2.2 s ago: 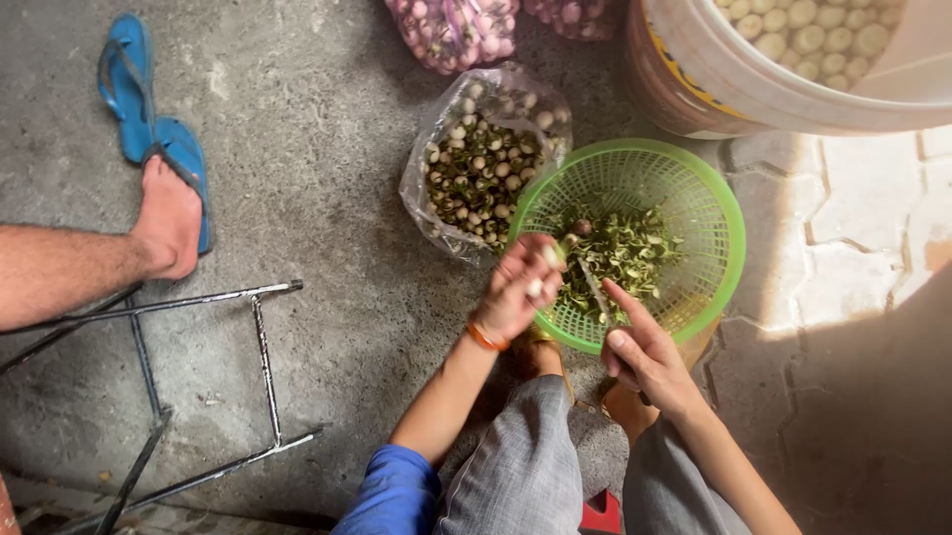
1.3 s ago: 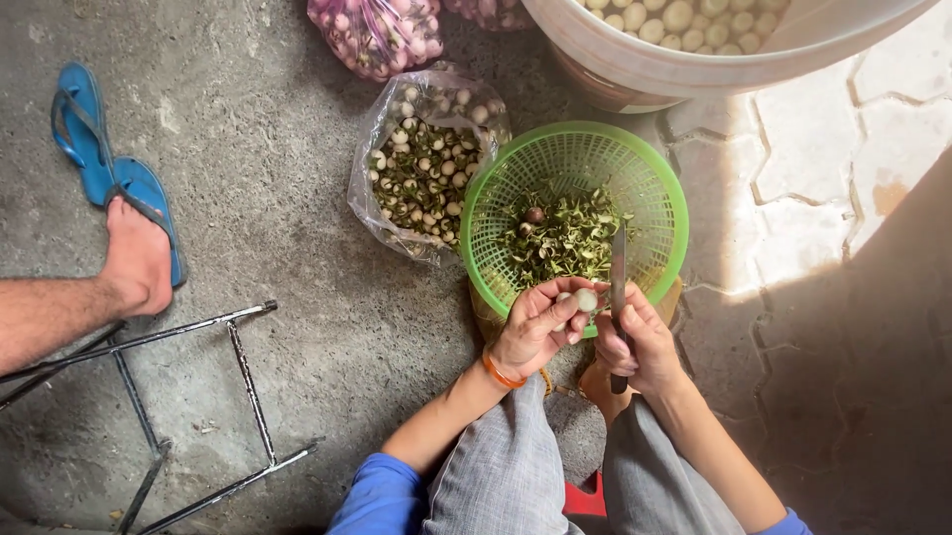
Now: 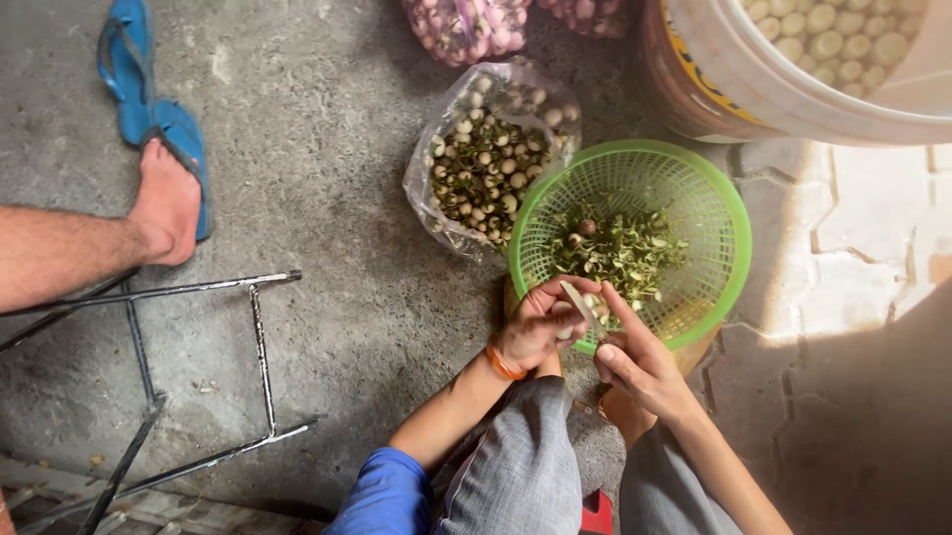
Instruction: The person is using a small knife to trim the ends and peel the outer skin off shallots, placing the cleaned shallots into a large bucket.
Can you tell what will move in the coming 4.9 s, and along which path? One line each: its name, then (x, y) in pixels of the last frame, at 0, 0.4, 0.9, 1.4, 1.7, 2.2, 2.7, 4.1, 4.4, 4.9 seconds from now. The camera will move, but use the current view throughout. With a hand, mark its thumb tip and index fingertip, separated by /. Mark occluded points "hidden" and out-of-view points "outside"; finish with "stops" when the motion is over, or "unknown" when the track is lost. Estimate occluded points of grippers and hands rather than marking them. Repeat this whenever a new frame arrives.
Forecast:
small knife: (591, 320) (619, 330) (655, 337) (628, 285) (618, 292) (621, 315) (627, 336) (611, 319) (617, 318) (624, 317)
handful of small white shallots: (577, 312) (586, 322) (566, 317) (552, 293) (544, 280) (531, 258) (599, 329) (581, 304) (574, 310) (568, 315)
left hand: (584, 314)/(592, 290) (628, 333)/(627, 308) (583, 295)/(593, 298) (514, 180)/(531, 165) (510, 186)/(521, 174) (545, 243)/(552, 222) (629, 333)/(628, 310) (593, 310)/(592, 289) (592, 315)/(595, 290) (578, 300)/(589, 287)
right hand: (604, 349)/(605, 284) (630, 356)/(630, 317) (658, 333)/(652, 296) (634, 319)/(634, 282) (621, 313)/(617, 281) (624, 330)/(618, 275) (634, 357)/(642, 311) (613, 333)/(594, 300) (623, 325)/(607, 291) (633, 337)/(621, 295)

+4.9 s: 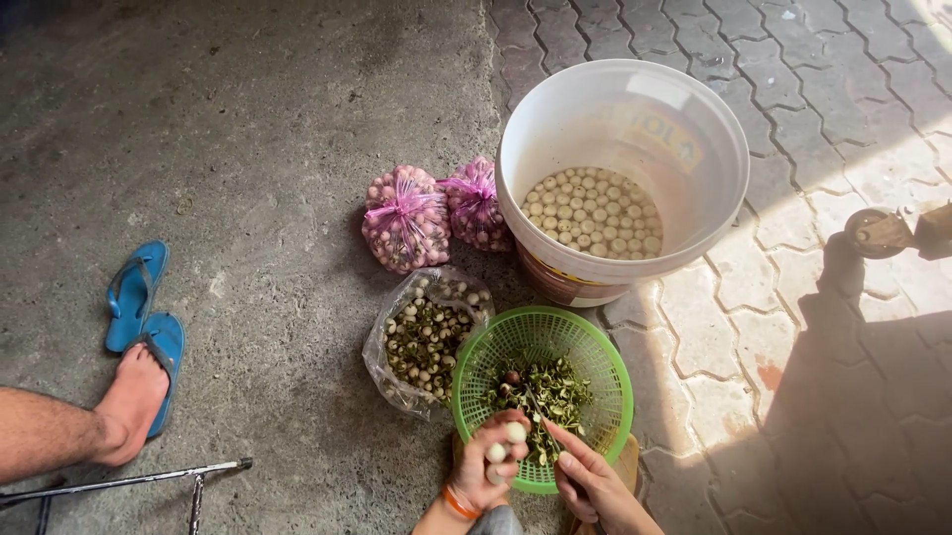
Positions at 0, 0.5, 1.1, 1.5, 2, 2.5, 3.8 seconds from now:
small knife: (552, 440) (559, 442) (519, 421) (532, 430) (532, 454) (528, 443) (524, 464)
handful of small white shallots: (506, 444) (490, 423) (473, 399) (504, 453) (515, 447) (516, 441) (508, 449)
left hand: (511, 428)/(519, 416) (440, 367)/(452, 352) (470, 395)/(483, 384) (517, 416)/(526, 401) (526, 409)/(531, 398) (527, 412)/(536, 395) (521, 420)/(523, 390)
right hand: (561, 455)/(547, 423) (568, 442)/(553, 421) (526, 440)/(518, 395) (541, 450)/(522, 405) (540, 488)/(537, 416) (538, 468)/(524, 425) (538, 507)/(532, 416)

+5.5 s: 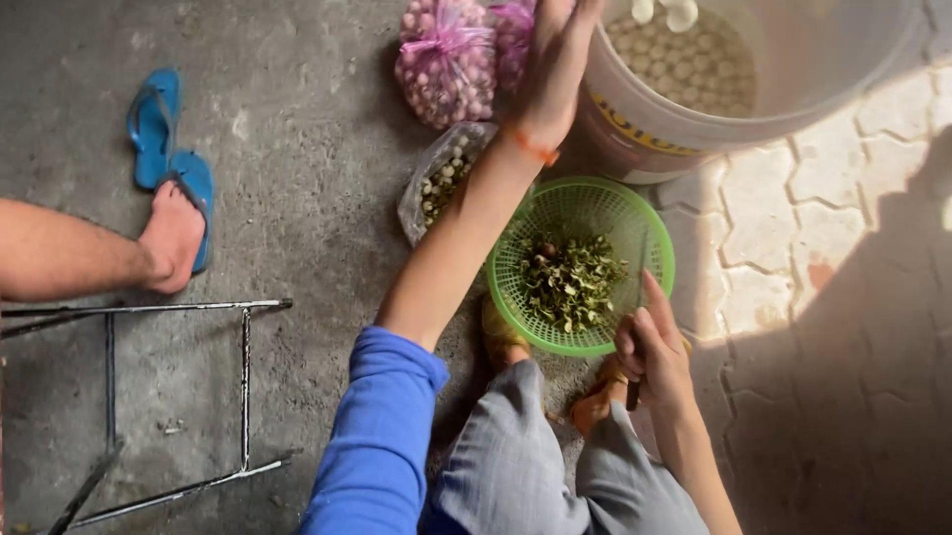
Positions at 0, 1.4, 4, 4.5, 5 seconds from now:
small knife: (641, 297) (565, 292) hidden hidden hidden
handful of small white shallots: hidden (558, 291) outside outside (118, 349)
right hand: (637, 312)/(642, 269) (574, 314)/(577, 270) unknown

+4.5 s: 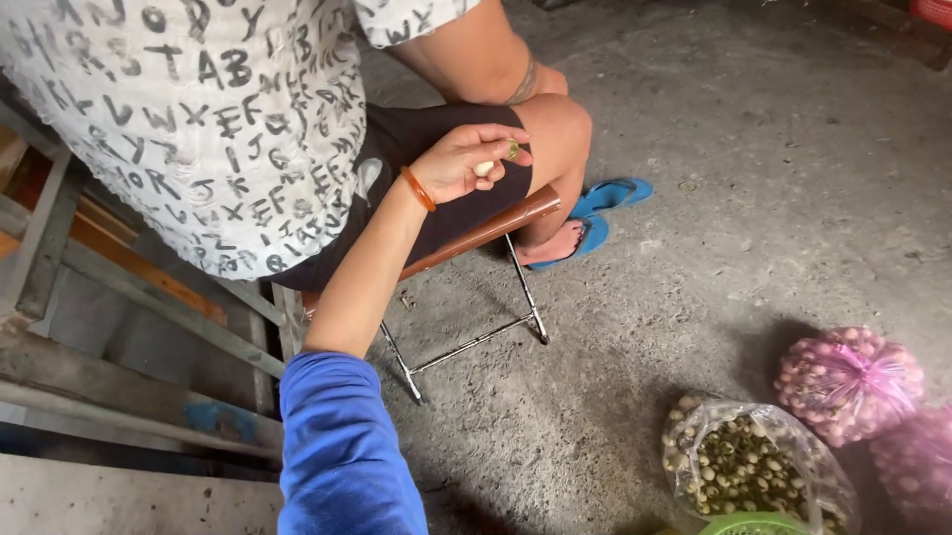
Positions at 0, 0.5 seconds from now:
handful of small white shallots: (492, 163) (608, 310)
left hand: (509, 147)/(526, 136) (598, 317)/(625, 302)

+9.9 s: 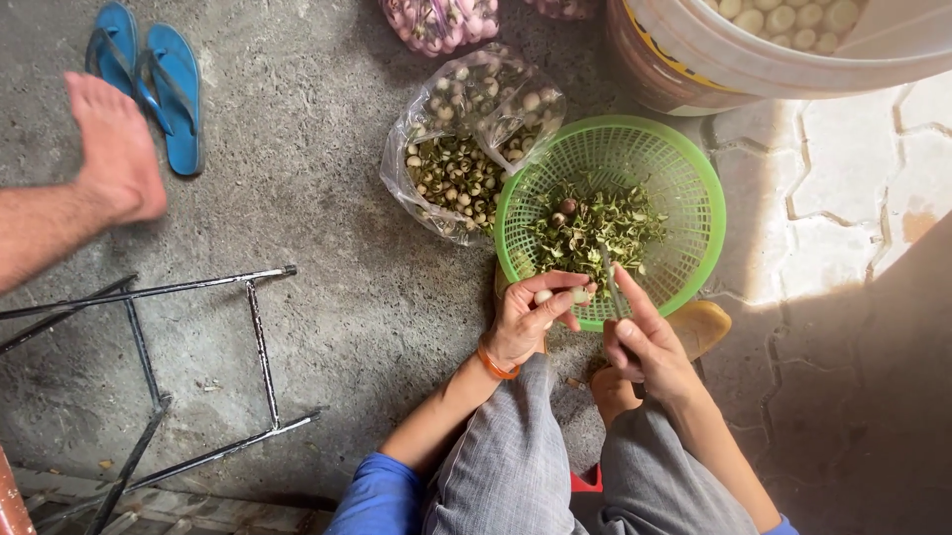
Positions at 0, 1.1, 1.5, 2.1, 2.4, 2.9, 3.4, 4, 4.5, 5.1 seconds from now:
small knife: (616, 302) (601, 279) (564, 302) (621, 306) (631, 332) (612, 307) (570, 288) (604, 289) (634, 305) (615, 325)
handful of small white shallots: (559, 297) (542, 295) (536, 295) (566, 306) (529, 297) (545, 290) (557, 285) (571, 300) (591, 310) (575, 301)
left hand: (576, 295)/(584, 276) (476, 202)/(469, 191) (568, 304)/(567, 279) (583, 304)/(593, 287) (533, 276)/(546, 265) (461, 176)/(450, 170) (570, 287)/(574, 268) (596, 294)/(603, 282) (624, 305)/(629, 304) (598, 294)/(602, 299)
right hand: (619, 327)/(613, 270) (602, 305)/(608, 257) (582, 327)/(572, 271) (625, 319)/(606, 291) (630, 306)/(641, 252) (614, 297)/(606, 258) (580, 315)/(581, 258) (613, 314)/(610, 283) (645, 324)/(627, 299) (620, 326)/(601, 286)

